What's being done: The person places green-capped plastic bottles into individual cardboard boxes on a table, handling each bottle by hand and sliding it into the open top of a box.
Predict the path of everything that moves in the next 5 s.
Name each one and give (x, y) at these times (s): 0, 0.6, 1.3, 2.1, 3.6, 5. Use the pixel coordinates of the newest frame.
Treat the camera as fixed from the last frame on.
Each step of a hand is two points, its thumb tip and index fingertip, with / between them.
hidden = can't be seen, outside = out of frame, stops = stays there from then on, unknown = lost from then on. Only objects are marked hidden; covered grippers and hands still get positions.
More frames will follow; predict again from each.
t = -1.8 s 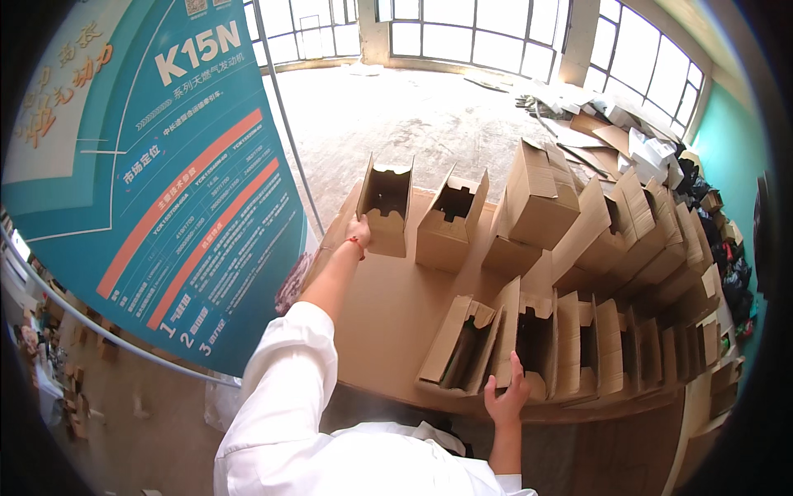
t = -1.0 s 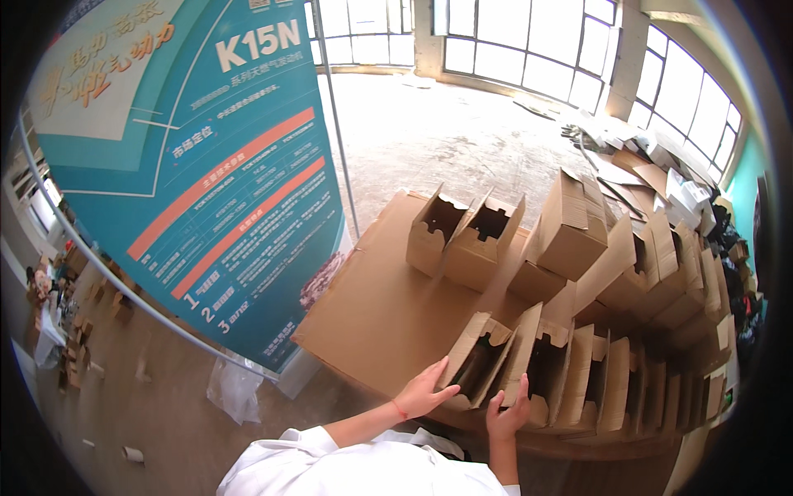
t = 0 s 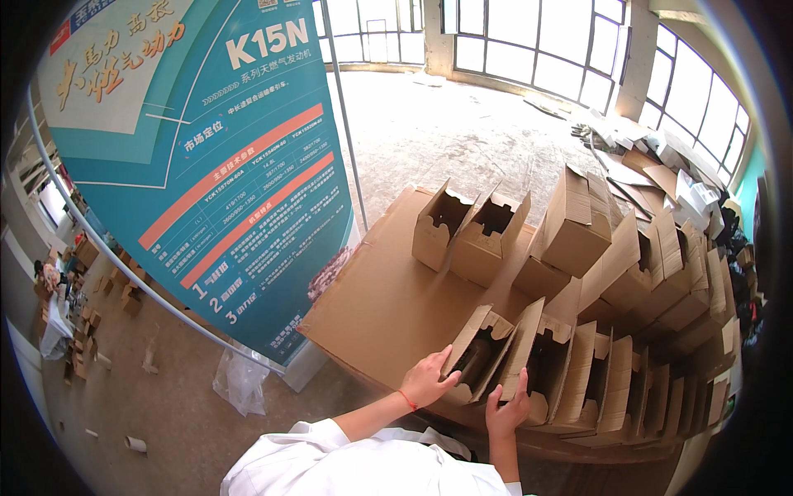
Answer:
open brown cardboard box: (441, 228) (441, 228) (441, 228) (441, 228) (441, 228) (386, 257)
open brown cardboard box: (477, 356) (478, 356) (478, 356) (480, 354) (339, 292) (478, 356)
green-capped bottle with green label: hidden hidden hidden hidden (345, 296) (472, 365)

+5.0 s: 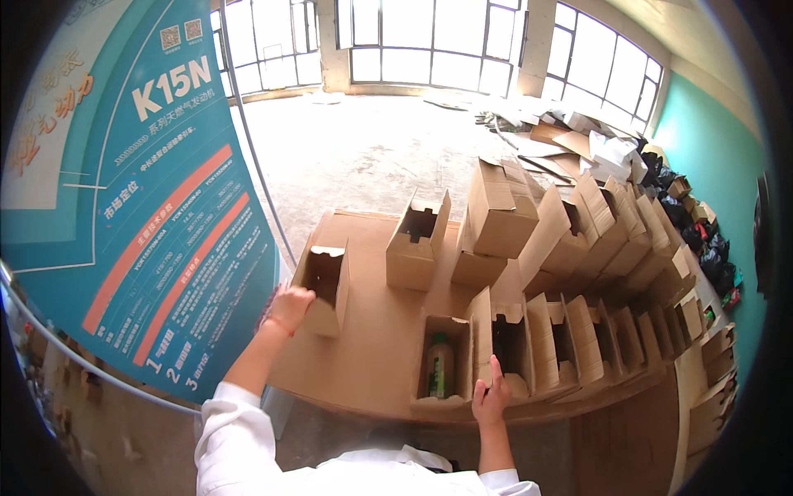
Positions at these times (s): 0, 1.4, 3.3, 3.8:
open brown cardboard box: (322, 288) (306, 321) stops
open brown cardboard box: (445, 361) (445, 361) (445, 361) (392, 336)
green-capped bottle with green label: (439, 367) (421, 347) (312, 333) (312, 333)
left hand: (307, 302)/(306, 305) (435, 359)/(423, 342) (405, 361)/(391, 338) (358, 349)/(355, 333)
right hand: (478, 379)/(495, 357) (456, 380)/(477, 347) (472, 384)/(491, 353) (467, 382)/(493, 354)

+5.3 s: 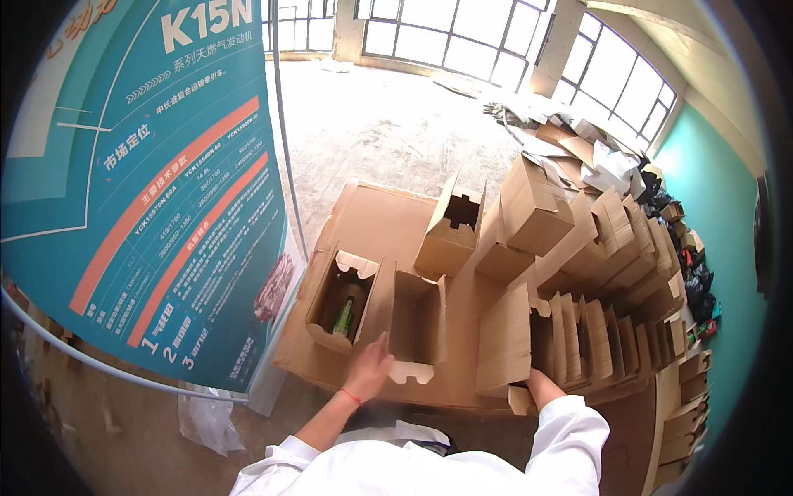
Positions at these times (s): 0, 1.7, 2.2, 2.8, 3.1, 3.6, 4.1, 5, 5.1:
open brown cardboard box: (343, 299) (343, 299) (341, 295) (339, 300) (327, 318) (334, 321) stops
open brown cardboard box: (414, 322) (404, 318) (395, 313) (391, 326) stops
open brown cardboard box: (520, 341) (520, 341) (520, 341) (520, 341) (523, 338) (452, 325) (453, 332) stops
green-capped bottle with green label: (344, 314) (344, 314) (347, 311) (347, 313) (345, 321) (342, 338) stops
left hand: (390, 358)/(382, 333) (383, 351)/(379, 328) (352, 324)/(346, 318) (354, 337)/(346, 341) (345, 349)/(338, 354) (427, 370)/(419, 334) (429, 369)/(427, 350) stops
right hand: (502, 378)/(508, 376) (413, 332)/(425, 304) (413, 339)/(417, 305) (485, 352)/(509, 322) (509, 364)/(520, 357) (427, 352)/(428, 353) (572, 339)/(566, 341) (554, 358)/(545, 362) (556, 359)/(547, 363)

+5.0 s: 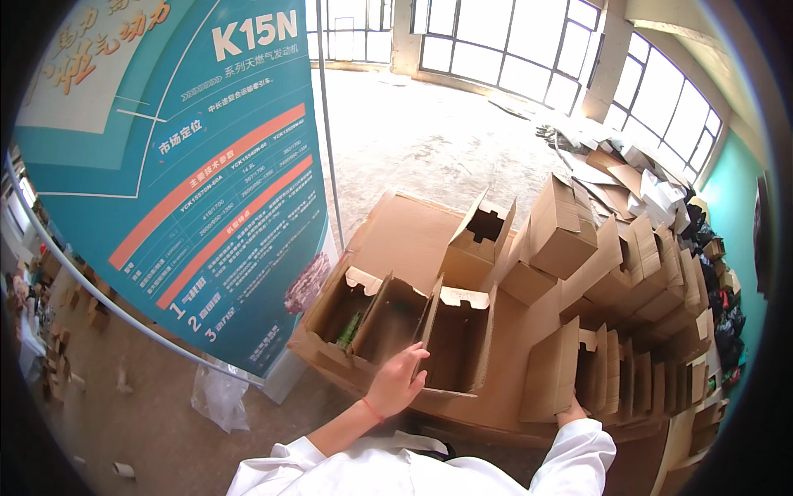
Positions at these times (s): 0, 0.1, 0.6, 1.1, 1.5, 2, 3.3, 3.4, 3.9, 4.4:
open brown cardboard box: (564, 372) (564, 372) (564, 372) (564, 372) (564, 372) (564, 372) (564, 372) (564, 372) (574, 346) (531, 349)
clear green-capped plastic bottle: hidden hidden hidden (605, 353) (470, 358) hidden (442, 352) stops
left hand: (424, 373)/(426, 355) (424, 372)/(426, 354) (424, 371)/(426, 352) (423, 373)/(427, 353) (423, 372)/(426, 352) (426, 374)/(429, 353) (400, 355)/(409, 345) (402, 356)/(411, 347) (407, 360)/(414, 347) (407, 361)/(414, 347)
right hand: (567, 388)/(558, 391) (569, 389)/(559, 392) (578, 373)/(567, 375) (612, 382)/(621, 364) (484, 385)/(499, 346) (427, 371)/(429, 358) (467, 362)/(472, 350) (492, 365)/(509, 347) (527, 370)/(533, 373) (476, 383)/(491, 383)

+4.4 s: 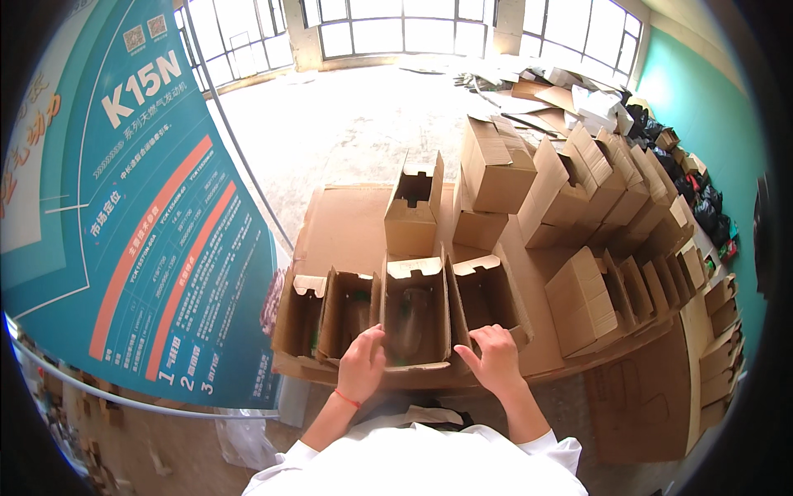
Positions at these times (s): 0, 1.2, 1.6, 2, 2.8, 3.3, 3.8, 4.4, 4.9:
clear green-capped plastic bottle: hidden hidden hidden hidden (633, 259) (539, 301) (500, 313) (488, 341) (482, 331)
left hand: (380, 349)/(381, 333) (392, 356)/(380, 339) (432, 379)/(422, 364) (446, 377)/(439, 360) (481, 360)/(476, 335) (479, 355)/(478, 343) (478, 357)/(477, 343) (477, 357)/(476, 345) (476, 358)/(473, 355)
right hand: (456, 347)/(472, 341) (592, 311)/(594, 310) (576, 303)/(578, 305) (582, 302)/(582, 305) (651, 268)/(662, 239) (552, 314)/(564, 270) (503, 327)/(504, 293) (493, 336)/(488, 327) (517, 306)/(506, 305)

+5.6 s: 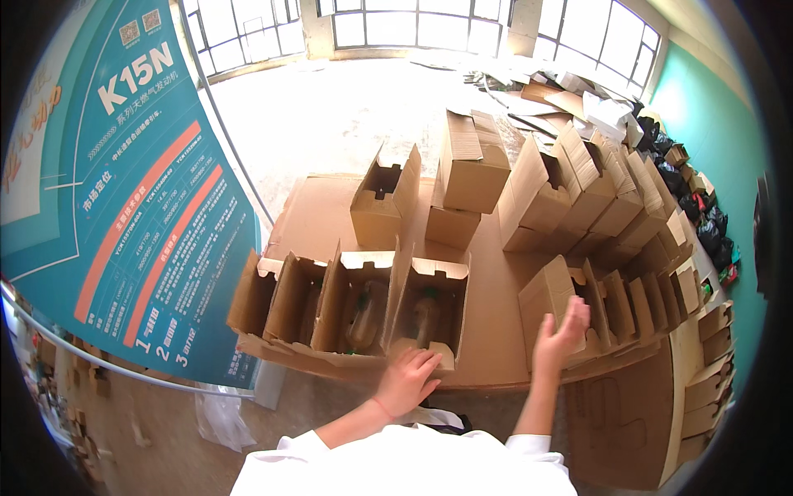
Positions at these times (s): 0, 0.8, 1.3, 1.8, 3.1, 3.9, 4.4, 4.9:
open brown cardboard box: (558, 310) (498, 317) (485, 319) (495, 321) (495, 321) (507, 323) (495, 313) (490, 323)
open brown cardboard box: (610, 306) (610, 306) (610, 306) (610, 306) (615, 305) (590, 311) stops
clear green-capped plastic bottle: hidden hidden hidden hidden (596, 316) (532, 321) hidden hidden
left hand: (437, 380)/(439, 357) (472, 386)/(476, 346) (480, 375)/(480, 347) (504, 386)/(503, 359) (583, 350)/(580, 316) (495, 363)/(490, 338) (486, 366)/(485, 337) (495, 371)/(488, 351)
right hand: (547, 319)/(571, 298) (474, 346)/(479, 344) (604, 320)/(603, 311) (562, 347)/(561, 344) (605, 309)/(598, 298) (548, 342)/(538, 311) (483, 352)/(481, 346) (511, 331)/(517, 311)

